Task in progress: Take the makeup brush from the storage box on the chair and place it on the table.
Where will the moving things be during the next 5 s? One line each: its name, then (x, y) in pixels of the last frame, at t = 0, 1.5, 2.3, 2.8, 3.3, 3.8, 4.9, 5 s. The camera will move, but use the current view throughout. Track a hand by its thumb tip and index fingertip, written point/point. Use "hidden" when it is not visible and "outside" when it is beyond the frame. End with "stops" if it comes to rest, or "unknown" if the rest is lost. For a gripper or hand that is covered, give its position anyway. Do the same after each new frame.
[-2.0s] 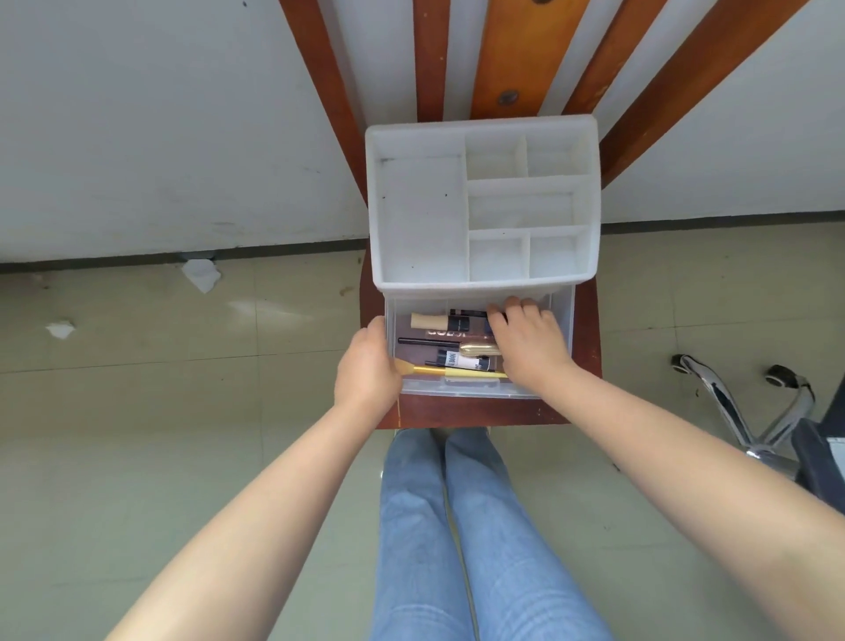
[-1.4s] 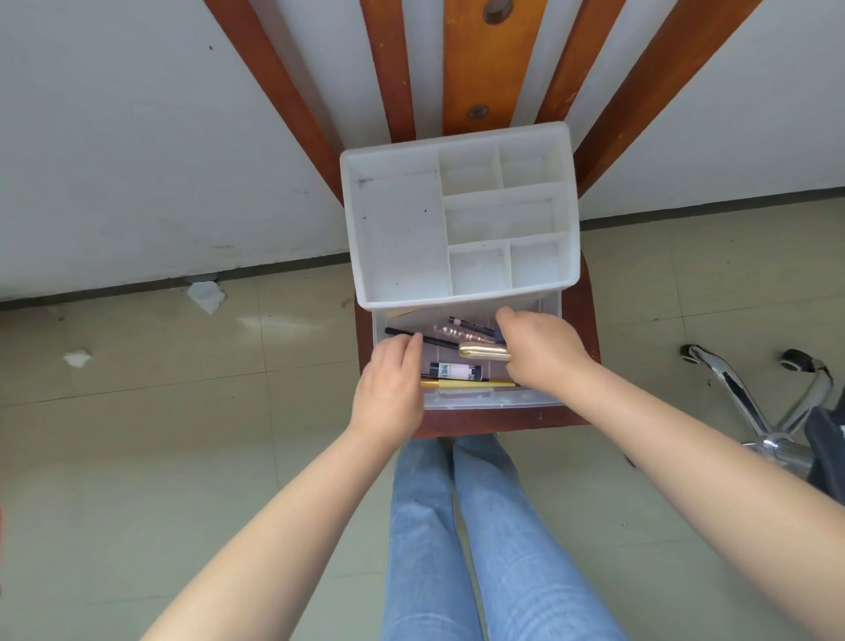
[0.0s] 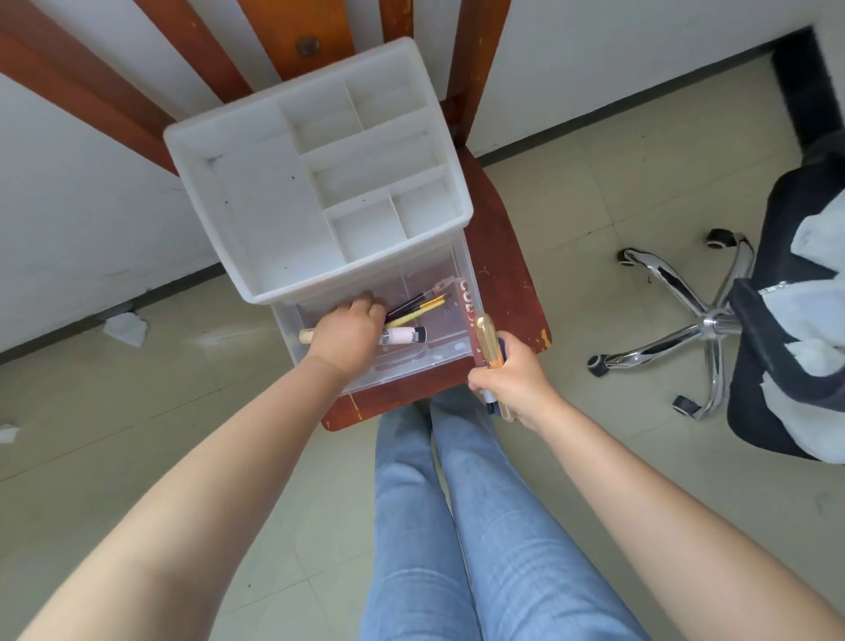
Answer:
bunch of gold, navy and brown cosmetic tubes: (488, 350) outside hidden hidden hidden outside outside outside
bunch of yellow makeup brush, black pencil and small bottles: (399, 328) outside hidden hidden hidden outside outside outside
left hand: (375, 330)/(375, 301) outside outside outside outside outside outside outside
right hand: (469, 381)/(476, 359) outside outside outside outside outside outside outside

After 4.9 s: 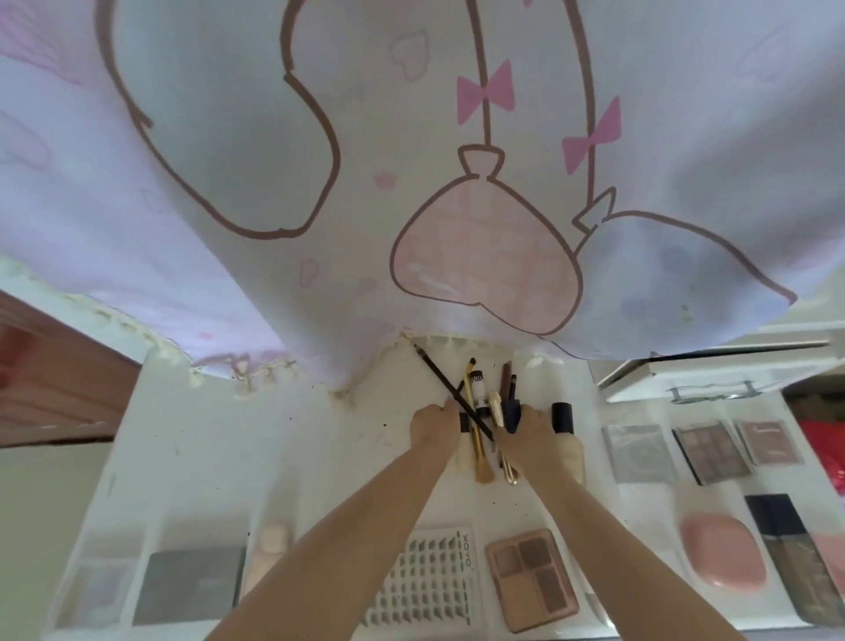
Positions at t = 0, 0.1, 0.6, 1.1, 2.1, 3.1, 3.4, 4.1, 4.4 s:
bunch of gold, navy and brown cosmetic tubes: (504, 416) (504, 420) (521, 572) hidden hidden hidden hidden hidden hidden
bunch of yellow makeup brush, black pencil and small bottles: (473, 416) (471, 426) (459, 552) hidden hidden hidden hidden hidden hidden
left hand: (447, 399)/(457, 428) (449, 413)/(454, 440) outside unknown
right hand: (497, 427)/(512, 419) (493, 426)/(512, 412) outside unknown

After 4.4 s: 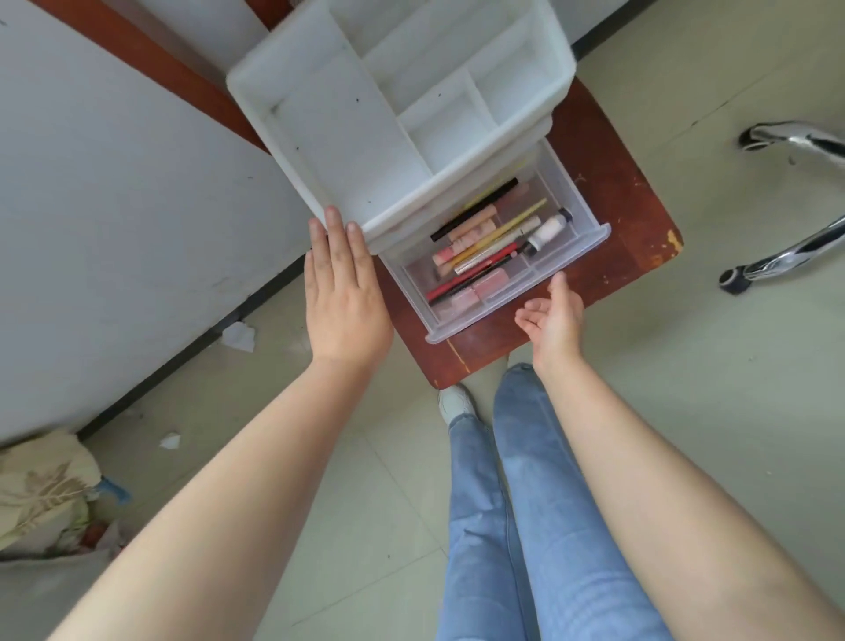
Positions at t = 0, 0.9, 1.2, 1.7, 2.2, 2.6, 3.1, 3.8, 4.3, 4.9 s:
clear plastic drawer: (495, 251) (493, 255) (491, 253) (487, 258) (487, 258) (487, 258) (487, 258) (487, 258) (454, 224) hidden
bunch of pink tubes and silver and black pens: (482, 235) (457, 245) (519, 222) (538, 220) (624, 210) (546, 248) (538, 256) (565, 321) (472, 243) (650, 176)
bunch of yellow brush, red pencil and pink lip gloss: (475, 275) (475, 275) (475, 275) (481, 267) (494, 262) (481, 248) (436, 277) (428, 330) (349, 311) (542, 152)
left hand: (345, 282)/(337, 207) (407, 305)/(391, 264) (407, 298)/(400, 257) (454, 292)/(443, 272) (466, 301)/(460, 258) (463, 263)/(457, 245) (427, 303)/(424, 296) (439, 347)/(429, 344) (368, 324)/(355, 332) (475, 176)/(464, 176)
right hand: (559, 277)/(540, 284) (487, 237)/(451, 207) (486, 233)/(460, 209) (550, 222)/(544, 213) (613, 235)/(619, 222) (567, 228)/(544, 228) (541, 239)/(525, 247) (535, 314)/(555, 301) (448, 241)/(452, 218) (680, 218)/(676, 181)

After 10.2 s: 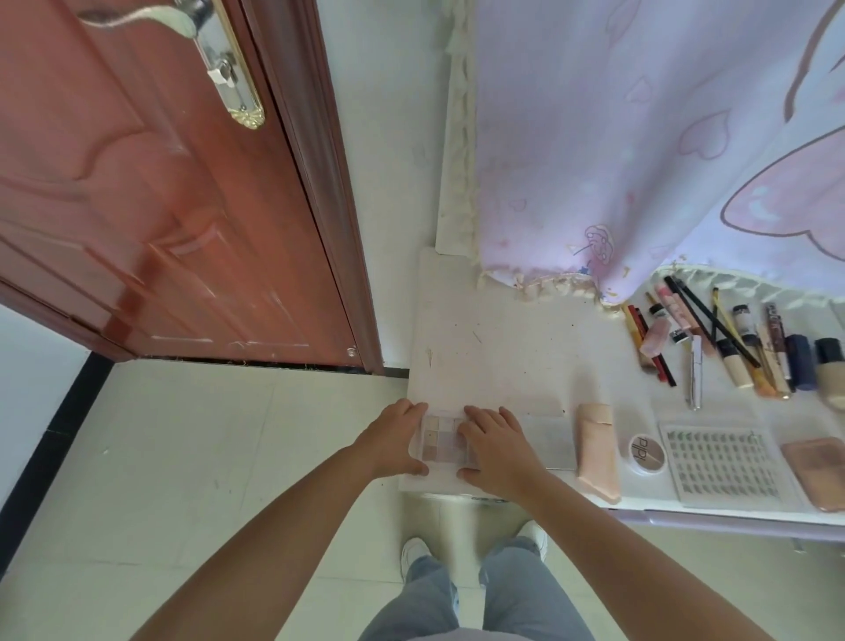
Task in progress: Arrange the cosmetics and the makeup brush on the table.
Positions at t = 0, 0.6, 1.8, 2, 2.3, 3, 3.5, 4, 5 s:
small clear eyeshadow palette: (442, 439) (444, 444) (481, 379) (494, 338) (533, 268) (500, 178) (505, 262) (446, 429) (450, 437)
silver mirrored powder compact: (547, 441) (547, 441) (547, 441) (547, 441) (547, 441) (547, 441) (547, 441) (547, 441) (523, 441)
left hand: (433, 469)/(425, 399) (431, 478)/(426, 418) (434, 370)/(436, 376) (458, 337)/(453, 331) (500, 305)/(490, 234) (448, 231)/(437, 121) (460, 298)/(469, 200) (436, 460)/(439, 416) (441, 447)/(424, 409)
right hand: (455, 460)/(454, 414) (472, 514)/(471, 457) (502, 411)/(496, 383) (527, 357)/(506, 322) (540, 305)/(532, 242) (521, 220)/(527, 85) (576, 149)/(532, 209) (476, 395)/(466, 400) (539, 469)/(518, 410)

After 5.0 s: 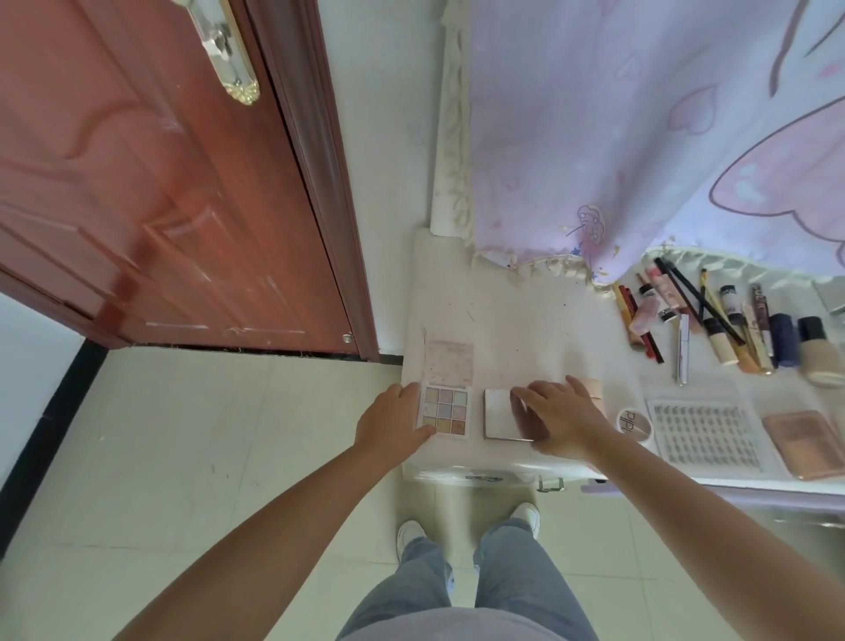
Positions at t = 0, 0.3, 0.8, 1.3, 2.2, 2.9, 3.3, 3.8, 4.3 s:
silver mirrored powder compact: (515, 414) (511, 362) outside hidden (575, 210) (553, 328) (539, 345) (538, 399) (554, 404)
left hand: (436, 420)/(418, 383) (466, 386)/(451, 318) outside outside (496, 248)/(530, 193) (515, 355)/(517, 314) (506, 373)/(500, 329) (508, 428)/(487, 399) (504, 430)/(498, 408)
right hand: (530, 440)/(510, 385) (516, 388)/(509, 337) outside outside outside/(622, 109) (554, 347)/(549, 307) (575, 330)/(559, 330) (553, 349)/(550, 371) (558, 351)/(573, 379)

